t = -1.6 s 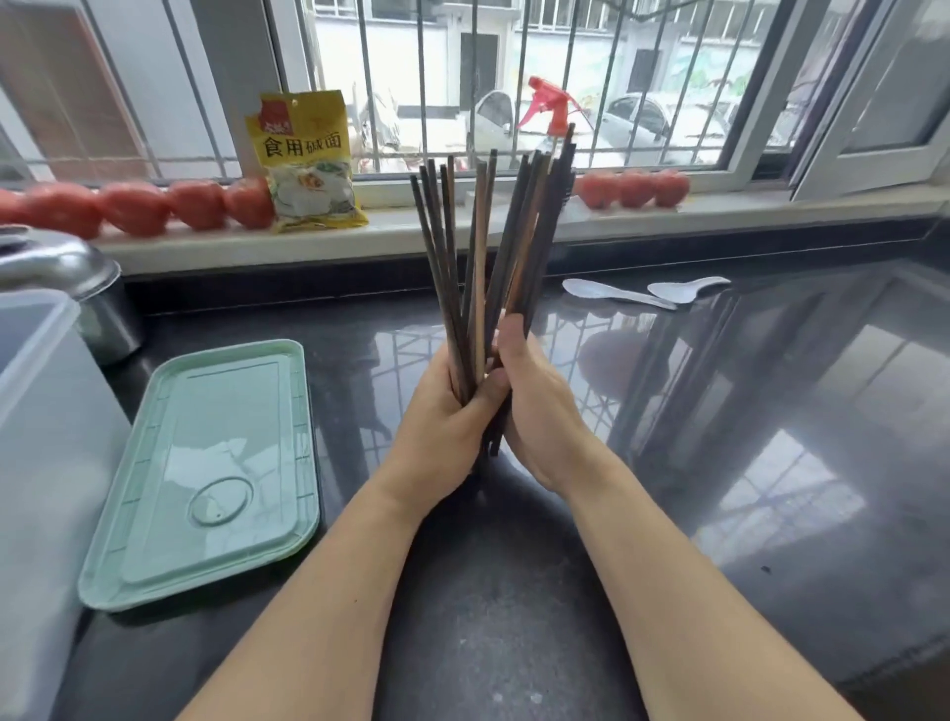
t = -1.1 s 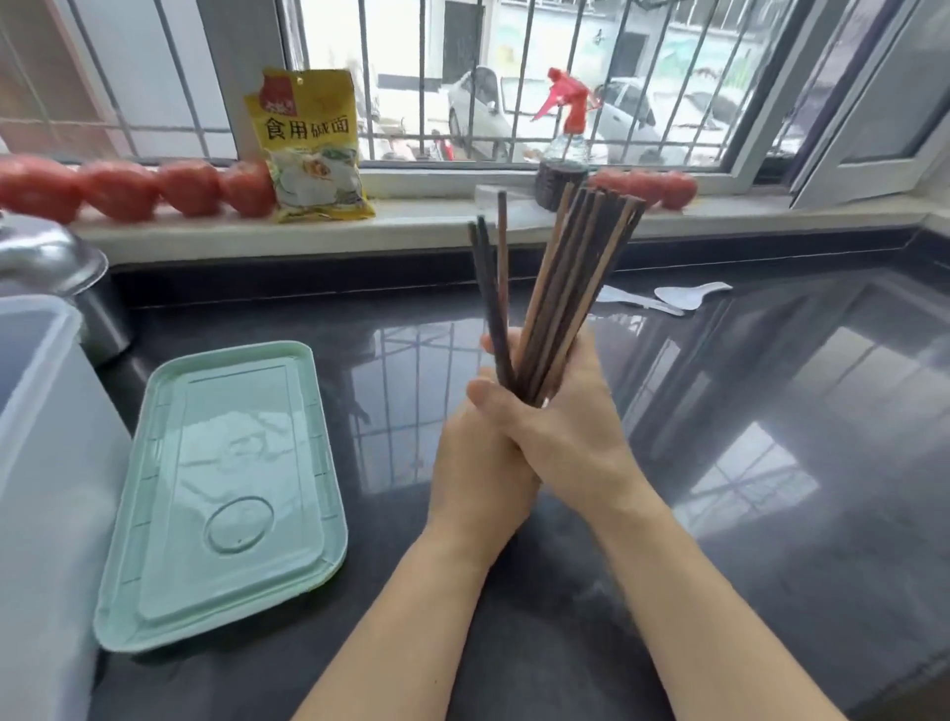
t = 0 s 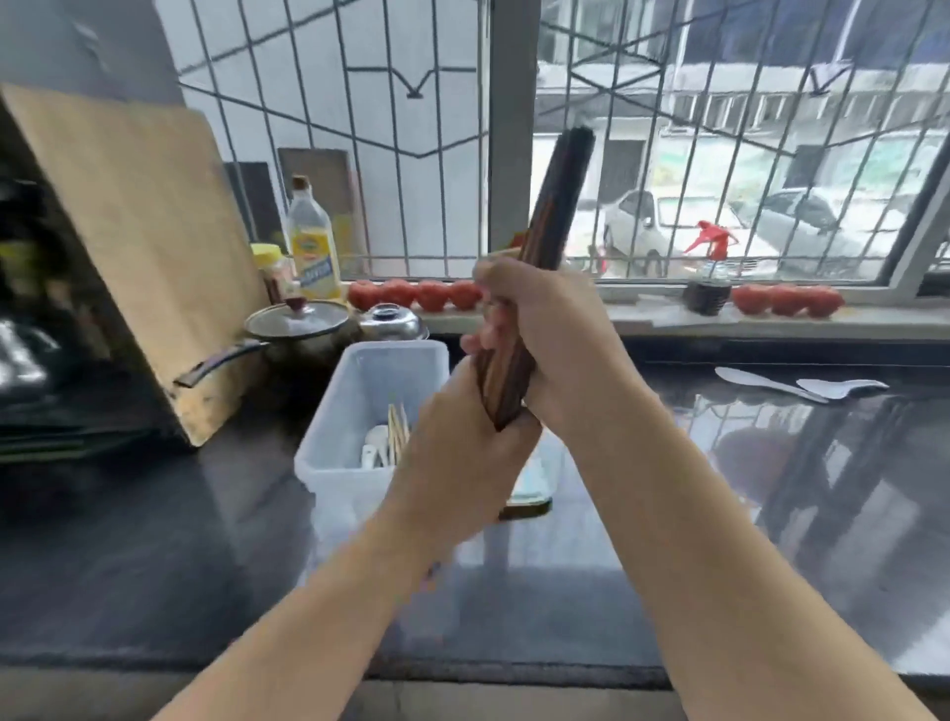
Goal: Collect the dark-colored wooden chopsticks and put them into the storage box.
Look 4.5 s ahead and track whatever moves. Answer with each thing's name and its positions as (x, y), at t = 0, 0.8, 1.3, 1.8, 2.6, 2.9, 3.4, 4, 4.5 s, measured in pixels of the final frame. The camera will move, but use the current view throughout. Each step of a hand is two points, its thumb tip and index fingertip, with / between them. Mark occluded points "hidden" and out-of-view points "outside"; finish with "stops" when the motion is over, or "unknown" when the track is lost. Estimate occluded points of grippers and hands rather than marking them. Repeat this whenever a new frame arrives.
bundle of dark wooden chopsticks: (534, 275) (307, 301) (317, 311) (315, 305) (324, 312) (331, 314) (300, 317) (296, 321) (289, 328)
wooden chopstick: hidden (347, 289) (404, 401) hidden hidden hidden hidden hidden hidden
wooden chopstick: hidden hidden hidden (348, 306) (397, 407) hidden hidden hidden hidden
wooden chopstick: hidden hidden hidden hidden hidden hidden (410, 312) (399, 391) (387, 436)
left hand: (526, 410)/(516, 406) (338, 335)/(332, 367) (345, 344)/(342, 346) (346, 347)/(348, 343) (346, 357)/(347, 353) (359, 356)/(359, 345) (334, 357)/(333, 357) (330, 356)/(329, 352) (322, 356)/(323, 351)
right hand: (470, 276)/(476, 278) (340, 304)/(334, 322) (408, 404)/(404, 397) (357, 308)/(350, 332) (405, 408)/(413, 425) (365, 314)/(360, 332) (403, 291)/(411, 316) (409, 367)/(411, 377) (395, 428)/(392, 429)

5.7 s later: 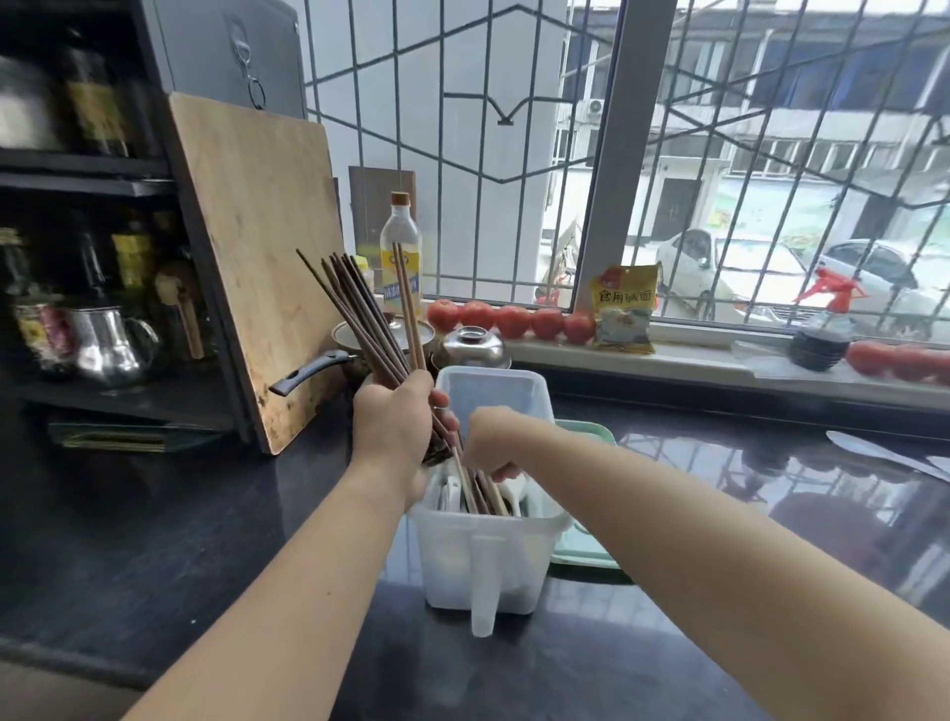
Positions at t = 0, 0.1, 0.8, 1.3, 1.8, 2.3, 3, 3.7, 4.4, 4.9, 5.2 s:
bundle of dark wooden chopsticks: (389, 357) (393, 352) (409, 346) (418, 339) (401, 349) (421, 344) (421, 341) (436, 342) (405, 347) (429, 347) (453, 349)
wooden chopstick: hidden hidden hidden (454, 338) (494, 439) hidden hidden hidden hidden hidden hidden
wooden chopstick: hidden hidden hidden hidden (427, 348) (455, 351) (485, 431) hidden hidden hidden hidden
wooden chopstick: hidden hidden hidden hidden hidden hidden hidden (458, 345) (477, 444) hidden hidden
left hand: (428, 388)/(434, 394) (429, 387)/(437, 395) (439, 380)/(442, 378) (450, 371)/(459, 364) (433, 381)/(437, 383) (453, 371)/(457, 372) (448, 370)/(446, 382) (473, 375)/(471, 365) (433, 373)/(430, 376) (457, 376)/(461, 373) (479, 379)/(482, 374)
right hand: (487, 455)/(491, 468) (482, 456)/(486, 467) (490, 413)/(497, 431) (448, 353)/(451, 363) (505, 442)/(512, 462) (462, 350)/(456, 376) (495, 430)/(504, 448) (450, 352)/(443, 376) (491, 441)/(497, 447) (470, 339)/(458, 365) (473, 357)/(460, 373)

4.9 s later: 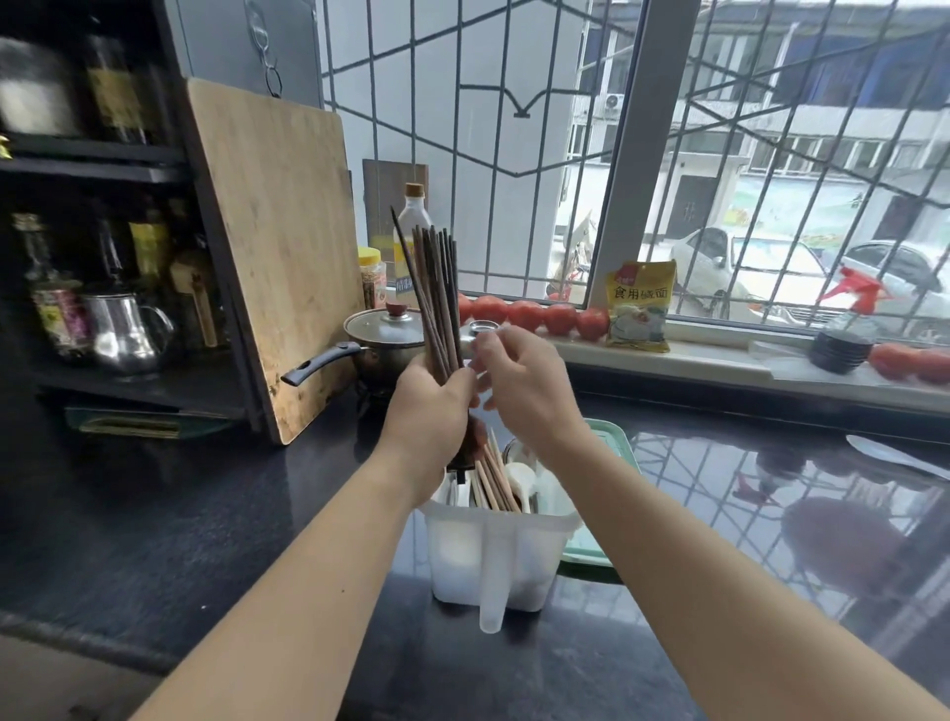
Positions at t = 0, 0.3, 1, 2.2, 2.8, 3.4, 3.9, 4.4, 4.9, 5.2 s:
bundle of dark wooden chopsticks: (442, 339) (466, 341) (420, 340) (448, 343) (433, 346) (477, 343) (442, 345) (422, 351) (463, 346) (473, 344)
wooden chopstick: hidden (487, 346) (503, 437) hidden hidden hidden hidden hidden hidden hidden
wooden chopstick: hidden hidden hidden (547, 354) (501, 473) hidden hidden hidden hidden hidden
wooden chopstick: hidden hidden hidden hidden hidden (515, 344) (556, 364) (497, 453) hidden hidden
left hand: (470, 369)/(474, 367) (492, 373)/(495, 368) (443, 351)/(445, 372) (472, 361)/(474, 368) (454, 378)/(451, 380) (499, 373)/(501, 371) (461, 358)/(461, 372) (445, 363)/(443, 376) (476, 366)/(485, 385) (492, 364)/(494, 372)
right hand: (484, 332)/(471, 359) (487, 350)/(473, 366) (506, 417)/(509, 428) (560, 329)/(540, 339) (497, 453)/(501, 456) (519, 339)/(500, 356) (563, 339)/(546, 360) (507, 454)/(506, 454) (512, 339)/(490, 370) (551, 332)/(530, 347)

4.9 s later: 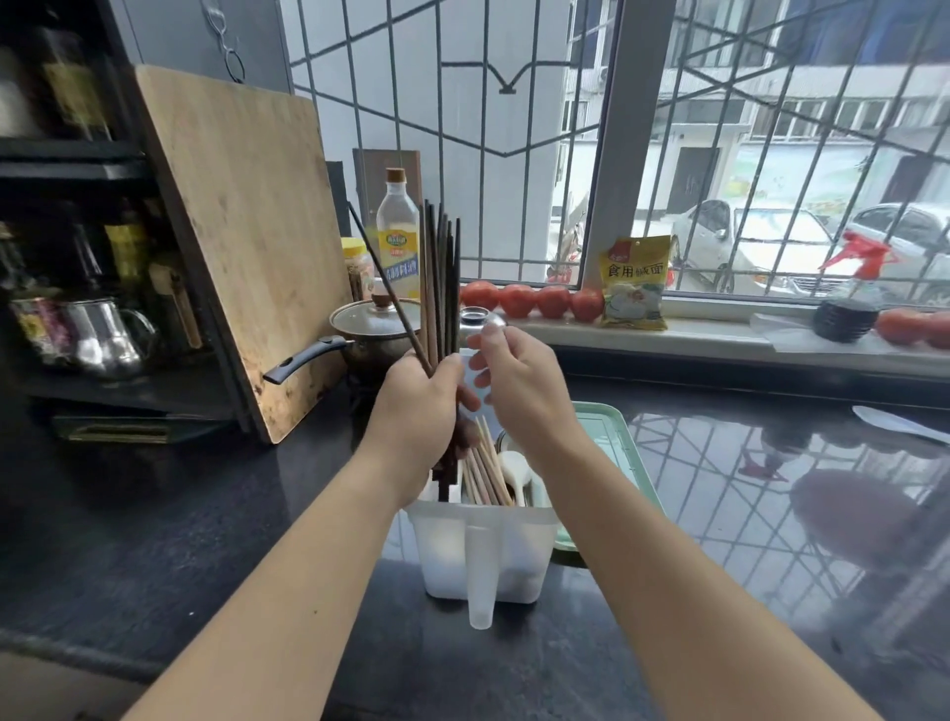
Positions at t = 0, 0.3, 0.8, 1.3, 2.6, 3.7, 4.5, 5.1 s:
bundle of dark wooden chopsticks: (441, 334) (451, 332) (414, 332) (412, 334) (395, 320) (452, 329) (415, 325) (455, 333)
wooden chopstick: hidden (526, 341) (485, 424) hidden hidden hidden hidden hidden
wooden chopstick: hidden hidden hidden hidden hidden (481, 334) (479, 439) hidden
left hand: (455, 355)/(466, 375) (472, 352)/(474, 360) (437, 343)/(443, 362) (432, 340)/(445, 358) (420, 343)/(423, 360) (462, 362)/(481, 368) (430, 365)/(437, 379) (468, 361)/(470, 378)
right hand: (491, 325)/(471, 358) (533, 315)/(512, 332) (476, 396)/(486, 417) (490, 331)/(470, 360) (516, 317)/(513, 335) (470, 348)/(446, 366) (491, 403)/(497, 409) (469, 351)/(459, 367)

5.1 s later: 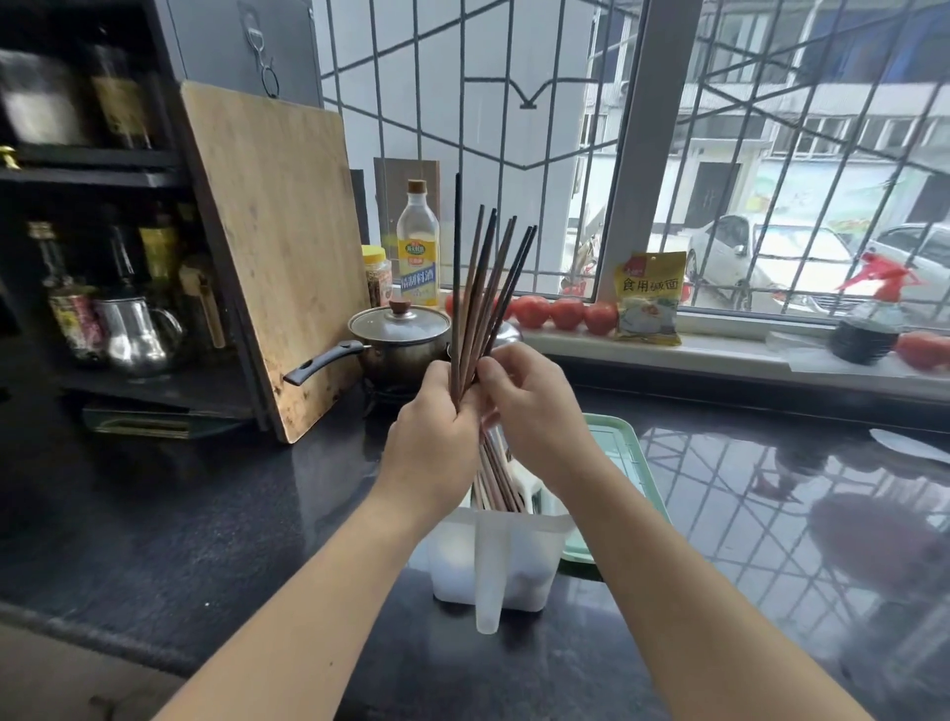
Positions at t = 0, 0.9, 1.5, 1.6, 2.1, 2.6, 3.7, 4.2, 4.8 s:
bundle of dark wooden chopsticks: (472, 342) (442, 339) (469, 344) (474, 342) (432, 341) (441, 342) stops
wooden chopstick: (488, 349) (499, 440) hidden hidden hidden hidden hidden hidden hidden
wooden chopstick: hidden (458, 339) (487, 344) (495, 345) (515, 389) hidden hidden hidden hidden
left hand: (483, 370)/(485, 386) (452, 362)/(461, 389) (478, 372)/(485, 391) (478, 375)/(488, 395) (443, 355)/(454, 388) (444, 379)/(454, 386) (450, 359)/(451, 397) (449, 369)/(460, 398) (445, 366)/(454, 394)
right hand: (484, 360)/(474, 375) (508, 430)/(503, 423) (489, 356)/(475, 366) (487, 363)/(477, 373) (516, 368)/(520, 360) (507, 398)/(509, 399) (491, 425)/(496, 412) (481, 392)/(467, 404) (493, 486)/(490, 478)

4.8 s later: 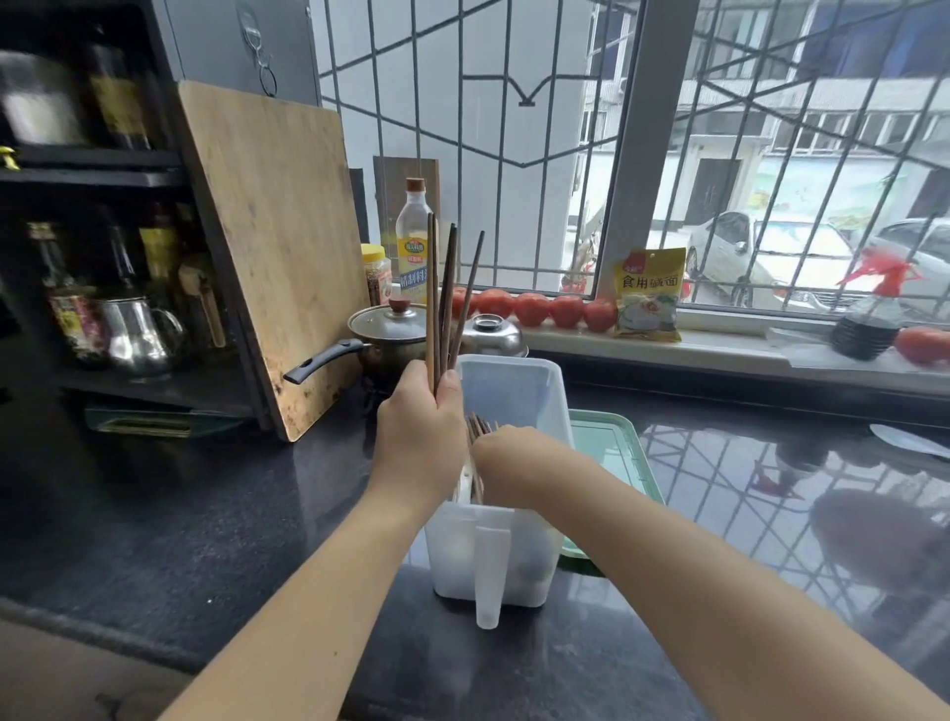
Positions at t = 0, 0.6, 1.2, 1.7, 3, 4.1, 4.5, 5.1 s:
bundle of dark wooden chopsticks: (442, 339) (458, 341) (440, 338) (439, 341) (434, 340) (442, 336) (467, 348) (460, 338)
wooden chopstick: (457, 342) (496, 346) (498, 401) hidden hidden hidden hidden hidden
wooden chopstick: hidden hidden hidden hidden hidden (450, 330) (479, 345) (488, 407)
left hand: (444, 363)/(453, 392) (467, 370)/(476, 384) (444, 362)/(445, 385) (441, 369)/(455, 391) (437, 370)/(450, 393) (438, 369)/(454, 397) (459, 382)/(481, 406) (453, 378)/(465, 410)
right hand: (493, 483)/(490, 475) (486, 355)/(471, 363) (499, 380)/(501, 401) (499, 355)/(496, 384) (513, 429)/(509, 439) (505, 433)/(497, 434) (500, 336)/(473, 349) (483, 393)/(483, 411)

